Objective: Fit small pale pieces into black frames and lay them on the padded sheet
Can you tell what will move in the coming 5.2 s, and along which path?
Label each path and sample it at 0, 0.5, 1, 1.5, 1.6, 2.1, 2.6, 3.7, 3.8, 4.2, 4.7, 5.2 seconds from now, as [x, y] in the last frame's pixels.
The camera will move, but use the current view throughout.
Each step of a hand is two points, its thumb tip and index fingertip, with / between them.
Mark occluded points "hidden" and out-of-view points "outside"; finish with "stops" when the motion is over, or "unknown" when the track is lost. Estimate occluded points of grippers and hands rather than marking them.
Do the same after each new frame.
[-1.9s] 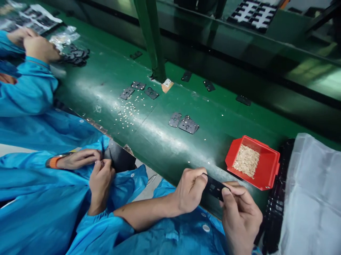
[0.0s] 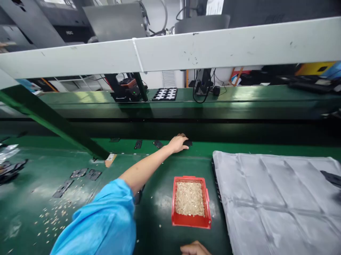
black plastic frame: [188, 143] [195, 169] outside [172, 248] [172, 248] [177, 252] outside [195, 253] [194, 253] [194, 253] [195, 254] [197, 242]
left hand: [188, 146]/[187, 141] [194, 164]/[191, 172] outside [160, 247]/outside [160, 247]/outside [165, 248]/outside [178, 252]/outside [182, 248]/outside [180, 249]/outside [169, 245]/outside [171, 254]/outside [163, 252]/outside

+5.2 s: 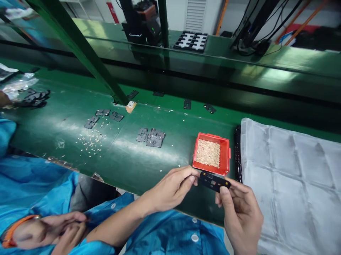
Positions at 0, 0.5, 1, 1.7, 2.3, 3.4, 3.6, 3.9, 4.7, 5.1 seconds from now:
black plastic frame: [214, 182] [206, 182] [209, 186] [207, 188] [205, 189] [152, 141] [160, 143] [160, 150] stops
black plastic frame: [158, 94] [158, 94] [158, 94] [158, 94] [158, 94] [158, 94] [158, 94] [183, 95] [255, 212] [230, 211]
left hand: [195, 180]/[200, 184] [200, 176]/[202, 186] [200, 180]/[202, 191] [195, 180]/[194, 192] [193, 178]/[191, 191] [150, 141]/[150, 135] [155, 130]/[155, 125] [183, 99]/[181, 93] [233, 200]/[216, 200] [227, 197]/[211, 208]
right hand: [223, 188]/[226, 181] [217, 184]/[216, 185] [218, 185]/[218, 189] [213, 190]/[216, 193] [208, 196]/[211, 195] [184, 182]/[183, 182] [186, 183]/[185, 187] unknown

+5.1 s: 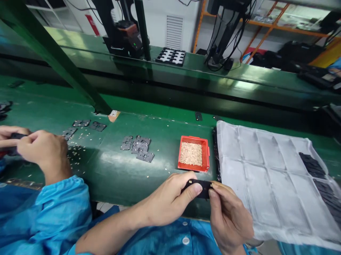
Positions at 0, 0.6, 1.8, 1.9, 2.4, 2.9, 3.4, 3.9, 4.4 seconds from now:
black plastic frame: [198, 188] [189, 180] [174, 180] [174, 180] [177, 181] [180, 183] [177, 179] stops
left hand: [202, 184]/[191, 197] [197, 179]/[187, 192] [184, 188]/[181, 192] [184, 188]/[181, 192] [186, 191]/[184, 195] [187, 191]/[185, 196] [185, 188]/[183, 193] stops
right hand: [211, 192]/[213, 189] [207, 189]/[205, 187] [191, 186]/[179, 185] [192, 187]/[178, 186] [193, 188]/[181, 189] [194, 189]/[185, 187] [193, 186]/[182, 186] [193, 185]/[183, 184] [193, 186]/[183, 188]

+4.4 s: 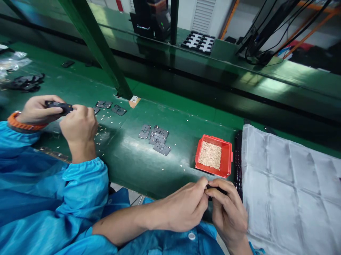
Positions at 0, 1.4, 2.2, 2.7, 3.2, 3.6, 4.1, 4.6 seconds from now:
black plastic frame: [215, 190] [216, 191] [217, 191] [215, 188] [207, 185] [208, 184] [203, 184] [203, 187]
left hand: [208, 193]/[208, 198] [208, 199]/[209, 201] [209, 197]/[210, 200] [207, 195]/[207, 198] [200, 186]/[199, 191] [200, 188]/[205, 190] [195, 185]/[195, 192] [191, 193]/[199, 192]
right hand: [215, 193]/[206, 194] [215, 194]/[208, 192] [218, 194]/[209, 196] [214, 191]/[207, 191] [223, 192]/[230, 188] [207, 187]/[198, 186] [213, 189]/[215, 178] [213, 193]/[215, 182]

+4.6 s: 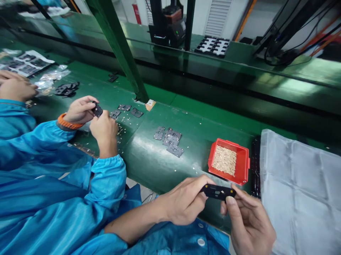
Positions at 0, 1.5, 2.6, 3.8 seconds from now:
black plastic frame: [218, 192] [219, 187] [221, 191] [200, 184]
left hand: [206, 197]/[214, 196] [213, 175]/[218, 184] [209, 181]/[209, 193] [193, 183]/[194, 192]
right hand: [229, 199]/[231, 187] [225, 196]/[232, 188] [230, 195]/[230, 192] [204, 185]/[204, 187]

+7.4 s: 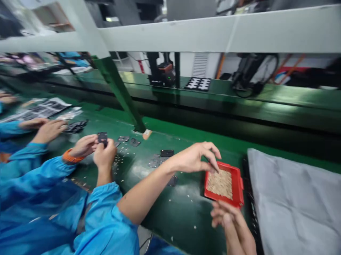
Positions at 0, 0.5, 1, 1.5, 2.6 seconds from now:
black plastic frame: hidden [223, 214] [211, 202] [211, 211] [210, 214]
left hand: [217, 172]/[218, 171] [219, 241]/[222, 203] [210, 195]/[202, 199] [208, 208]/[207, 220] [208, 206]/[205, 221]
right hand: [226, 212]/[218, 204] [232, 220]/[237, 214] [217, 216]/[221, 200] [225, 223]/[225, 217] [227, 225]/[222, 218]

